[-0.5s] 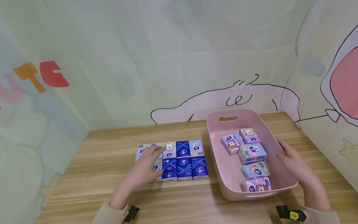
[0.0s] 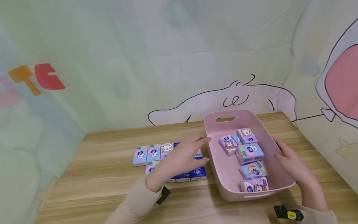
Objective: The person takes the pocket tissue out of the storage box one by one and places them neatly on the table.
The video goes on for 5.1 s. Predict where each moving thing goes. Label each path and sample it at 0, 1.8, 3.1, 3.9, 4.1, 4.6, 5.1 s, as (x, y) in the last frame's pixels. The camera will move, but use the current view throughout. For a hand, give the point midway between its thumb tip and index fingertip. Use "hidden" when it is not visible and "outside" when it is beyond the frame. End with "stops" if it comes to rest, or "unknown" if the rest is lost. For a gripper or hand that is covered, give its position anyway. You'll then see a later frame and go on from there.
purple tissue pack with red-hat cartoon: (255, 185) (258, 184) (248, 155) (194, 151) (178, 154) (146, 165) (136, 170)
left hand: (203, 147) (244, 182) (232, 155) (181, 153) (166, 156) (135, 167) (125, 172)

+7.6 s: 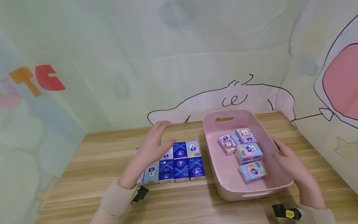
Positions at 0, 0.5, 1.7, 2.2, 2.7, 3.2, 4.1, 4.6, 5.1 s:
blue pastel tissue pack with white cartoon: (249, 151) (249, 151) (249, 151) (251, 153) (250, 153) (250, 154) (222, 136) (197, 155) (199, 179)
left hand: (168, 131) (204, 127) (242, 142) (245, 149) (243, 149) (242, 149) (216, 136) (190, 155) (193, 177)

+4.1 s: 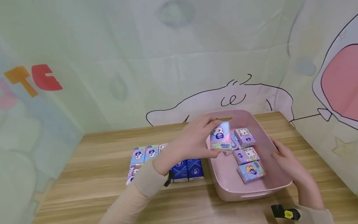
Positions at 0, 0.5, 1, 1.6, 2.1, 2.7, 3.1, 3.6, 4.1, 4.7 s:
blue pastel tissue pack with white cartoon: (220, 136) (194, 156) (197, 179) (199, 188) (198, 189) stops
left hand: (214, 137) (188, 155) (191, 178) (192, 187) (192, 188) (193, 188) (193, 188) (194, 179) (217, 159) (244, 165)

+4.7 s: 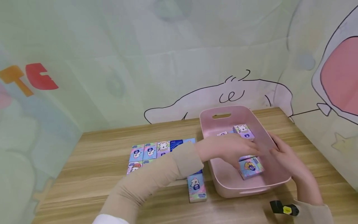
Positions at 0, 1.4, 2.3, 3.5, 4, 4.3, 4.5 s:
blue tissue pack with yellow cartoon: (251, 167) (252, 170) (254, 170) (193, 156) (178, 175) (178, 184) (178, 186)
left hand: (243, 162) (245, 168) (247, 167) (188, 154) (175, 174) (174, 182) (175, 183)

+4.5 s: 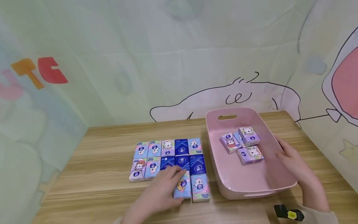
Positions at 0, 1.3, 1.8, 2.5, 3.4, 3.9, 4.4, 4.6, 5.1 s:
left hand: (179, 182) (181, 186) (183, 183) (210, 155) (242, 147) (243, 153) (246, 154) stops

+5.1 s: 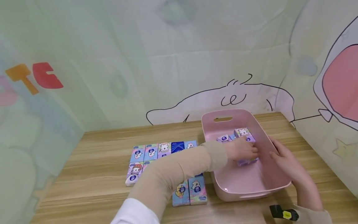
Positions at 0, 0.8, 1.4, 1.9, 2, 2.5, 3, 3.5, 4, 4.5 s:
purple tissue pack with white cat: (247, 159) (248, 160) (234, 148) (204, 156) (196, 159) (165, 173) (163, 188) (163, 191) stops
left hand: (242, 155) (239, 163) (228, 145) (201, 154) (193, 157) (162, 173) (160, 185) (161, 189) (162, 188) (163, 185)

